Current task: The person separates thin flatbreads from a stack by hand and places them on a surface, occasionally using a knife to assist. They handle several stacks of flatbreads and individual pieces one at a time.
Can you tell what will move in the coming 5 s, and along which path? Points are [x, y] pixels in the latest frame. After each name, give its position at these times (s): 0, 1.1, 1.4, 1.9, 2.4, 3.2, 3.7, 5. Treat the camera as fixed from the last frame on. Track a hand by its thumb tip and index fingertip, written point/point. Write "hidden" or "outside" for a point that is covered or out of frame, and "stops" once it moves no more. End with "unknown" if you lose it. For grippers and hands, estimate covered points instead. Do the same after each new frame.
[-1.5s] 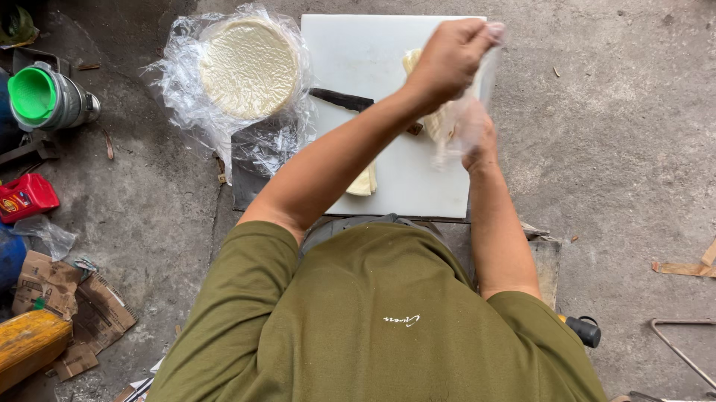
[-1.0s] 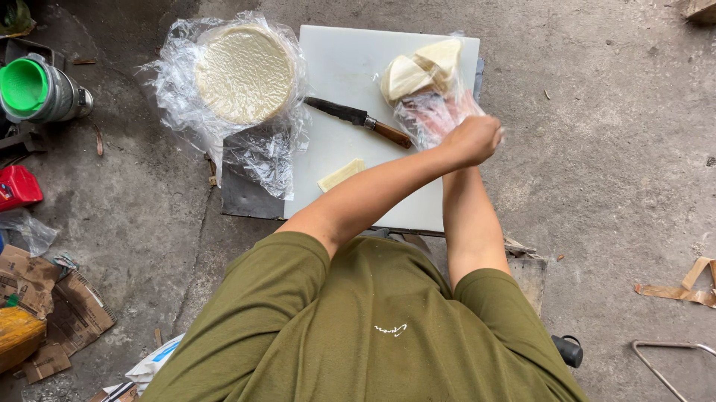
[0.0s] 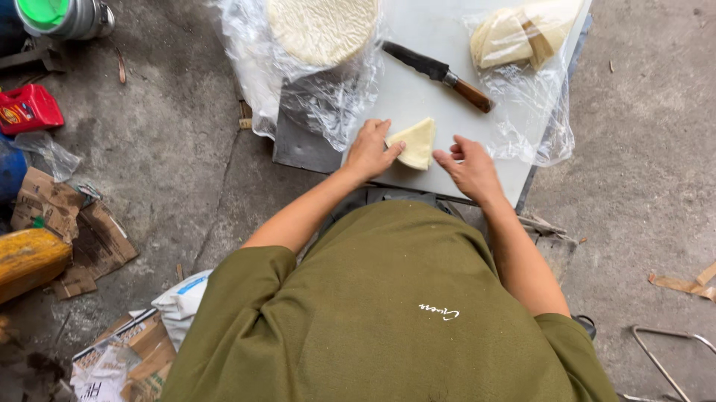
clear plastic bag of flatbread wedges: [524, 76] [524, 76] [524, 76] [524, 76] [524, 76] [502, 56] [498, 61] [504, 62]
triangular stack of cut flatbread: [413, 145] [420, 168] [413, 182] [411, 183] [553, 176] [515, 134] [505, 102] [500, 37]
left hand: [402, 148]/[388, 125] [443, 157]/[439, 135] [442, 153]/[448, 134] [440, 118]/[449, 118] [501, 155]/[472, 105] [492, 135]/[500, 111] [499, 141]/[522, 123] [493, 136]/[523, 124]
right hand: [437, 157]/[458, 147] [438, 155]/[454, 140] [442, 152]/[440, 144] [448, 141]/[439, 125] [588, 168]/[573, 146] [528, 124]/[516, 117] [528, 99]/[509, 87] [496, 69]/[486, 57]

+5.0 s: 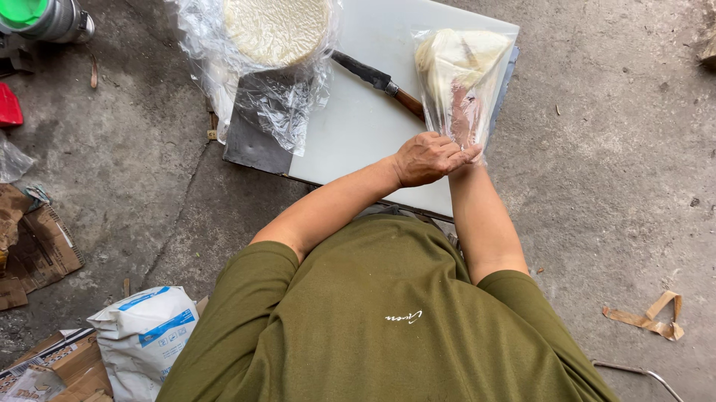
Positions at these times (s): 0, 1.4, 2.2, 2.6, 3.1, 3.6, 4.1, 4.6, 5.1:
clear plastic bag of flatbread wedges: [462, 87] [461, 70] [421, 76] stops
triangular stack of cut flatbread: [459, 65] [434, 58] stops
thin stack of round flatbreads: [276, 22] [276, 22] [276, 22] [285, 33] [292, 47] [294, 73] [264, 121] [303, 168] [303, 130]
clear plastic wrapper: hidden hidden [305, 51] [303, 56] [307, 66] [303, 90] [307, 120] [312, 146] [340, 125]
left hand: [453, 154]/[479, 144] [438, 150]/[458, 141] [273, 80]/[266, 87] [286, 105]/[286, 115] [279, 98]/[281, 97] [295, 112]/[292, 98] [295, 107]/[308, 97] [341, 134]/[354, 122] [251, 98]/[242, 74]
right hand: [458, 95]/[450, 83] [449, 95]/[458, 76] [359, 146]/[361, 140] [284, 115]/[289, 98] [326, 93]/[333, 96] [294, 104]/[306, 67] [317, 128]/[321, 126] [351, 139]/[351, 128] [348, 127]/[342, 105]

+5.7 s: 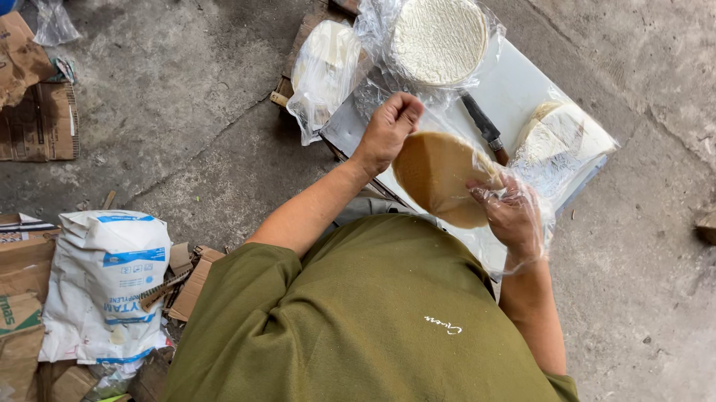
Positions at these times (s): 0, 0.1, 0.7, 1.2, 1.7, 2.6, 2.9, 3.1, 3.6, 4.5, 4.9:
thin stack of round flatbreads: [445, 179] [450, 184] [492, 178] [571, 217] [456, 217] stops
clear plastic wrapper: [475, 184] [480, 190] [493, 172] [411, 161] [395, 165] [413, 167] [416, 168] [420, 163] [422, 160] hidden hidden
plastic-wrapped pack of round flatbreads: [440, 39] [440, 39] [440, 39] [440, 39] [440, 39] [464, 72] [462, 71] [462, 74] [462, 80] [415, 158] [416, 152]
left hand: [421, 110]/[424, 114] [419, 102]/[420, 110] [431, 107]/[443, 109] [364, 111]/[356, 113] [372, 164]/[358, 139] [405, 158]/[391, 123] [407, 145]/[408, 136] [420, 124]/[422, 121] [413, 118]/[420, 118] [394, 94]/[397, 111] [415, 136]/[391, 106]
right hand: [471, 189]/[475, 177] [473, 190]/[476, 181] [537, 204]/[539, 188] [592, 237]/[582, 236] [450, 215]/[452, 199] [444, 109]/[450, 91] [441, 105]/[448, 93] [440, 108]/[448, 96] [444, 113]/[448, 98] [405, 188]/[400, 169] [396, 181]/[394, 164]

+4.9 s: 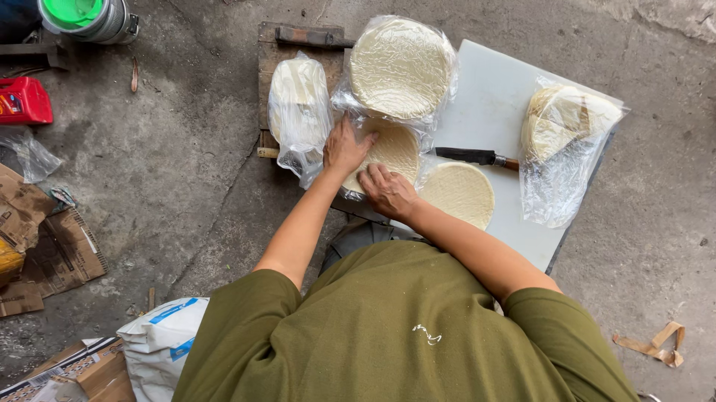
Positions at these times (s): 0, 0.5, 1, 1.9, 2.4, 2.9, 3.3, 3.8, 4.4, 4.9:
thin stack of round flatbreads: [455, 198] [455, 198] [455, 198] [444, 188] [472, 179] [482, 177] [487, 165] [511, 173] [490, 175] [517, 170]
plastic-wrapped pack of round flatbreads: [378, 156] [387, 159] [398, 157] [378, 151] stops
knife with dark blade and wooden handle: [482, 157] [509, 152] [543, 157] [606, 163] stops
left hand: [377, 133]/[343, 109] [382, 143]/[336, 104] [423, 196]/[424, 170] [450, 177]/[449, 149] [465, 162]/[455, 153] [487, 178]/[494, 151] [497, 180]/[508, 136] [499, 185]/[522, 144] [482, 178]/[487, 150] [504, 189]/[531, 148]
right hand: [371, 189]/[363, 173] [496, 157]/[498, 143] [515, 179]/[523, 172] [480, 197]/[496, 194] [515, 188]/[511, 174] [524, 177]/[525, 154] [521, 176]/[548, 148] [527, 180]/[554, 155] [542, 167]/[538, 156] [540, 176]/[564, 147]

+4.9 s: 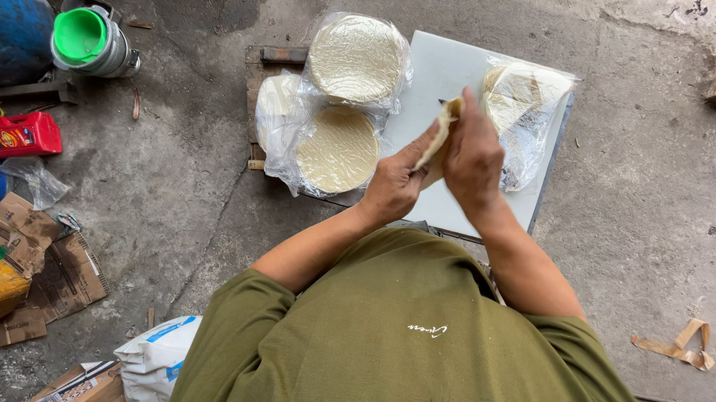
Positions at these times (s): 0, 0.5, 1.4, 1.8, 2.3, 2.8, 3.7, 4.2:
thin stack of round flatbreads: [441, 140] [416, 143] [421, 141] [431, 140] [399, 139] [372, 156] [343, 149] [384, 152]
left hand: [423, 155]/[430, 109] [410, 155]/[417, 109] [411, 146]/[416, 98] [410, 147]/[418, 101] [397, 153]/[405, 103] [375, 141]/[371, 101] [360, 145]/[344, 95] [366, 158]/[365, 117]
right hand: [448, 136]/[458, 104] [432, 136]/[441, 105] [444, 143]/[442, 113] [433, 138]/[438, 105] [422, 137]/[421, 105] [416, 129]/[413, 112] [372, 141]/[361, 112] [408, 120]/[393, 96]

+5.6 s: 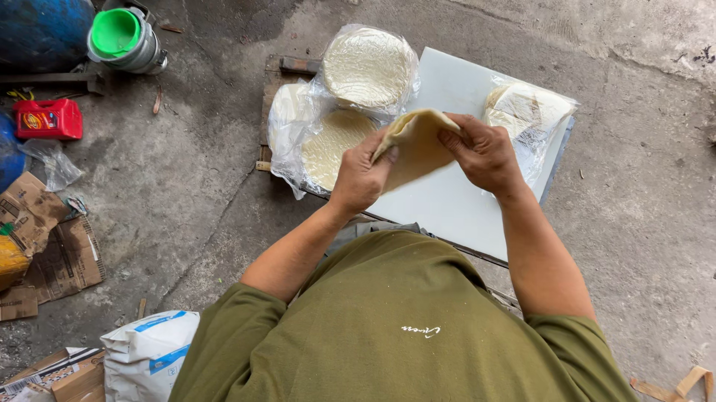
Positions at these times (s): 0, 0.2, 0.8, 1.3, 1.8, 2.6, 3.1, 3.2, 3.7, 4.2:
thin stack of round flatbreads: [417, 147] [416, 145] [423, 158] [426, 161] [422, 145] [412, 155] [416, 163] [404, 156] [413, 163] [412, 166]
left hand: [398, 151]/[401, 123] [406, 149]/[410, 116] [405, 169]/[417, 126] [406, 157]/[410, 129] [412, 157]/[418, 115] [409, 160]/[413, 124] [401, 154]/[400, 124] [403, 151]/[402, 118] [405, 159]/[406, 123] [390, 158]/[387, 134]
right hand: [442, 138]/[439, 119] [433, 141]/[429, 121] [427, 149]/[438, 124] [452, 146]/[450, 134] [432, 150]/[441, 123] [429, 153]/[430, 123] [435, 151]/[433, 133] [432, 154]/[429, 130] [421, 143]/[427, 118] [431, 139]/[431, 118]

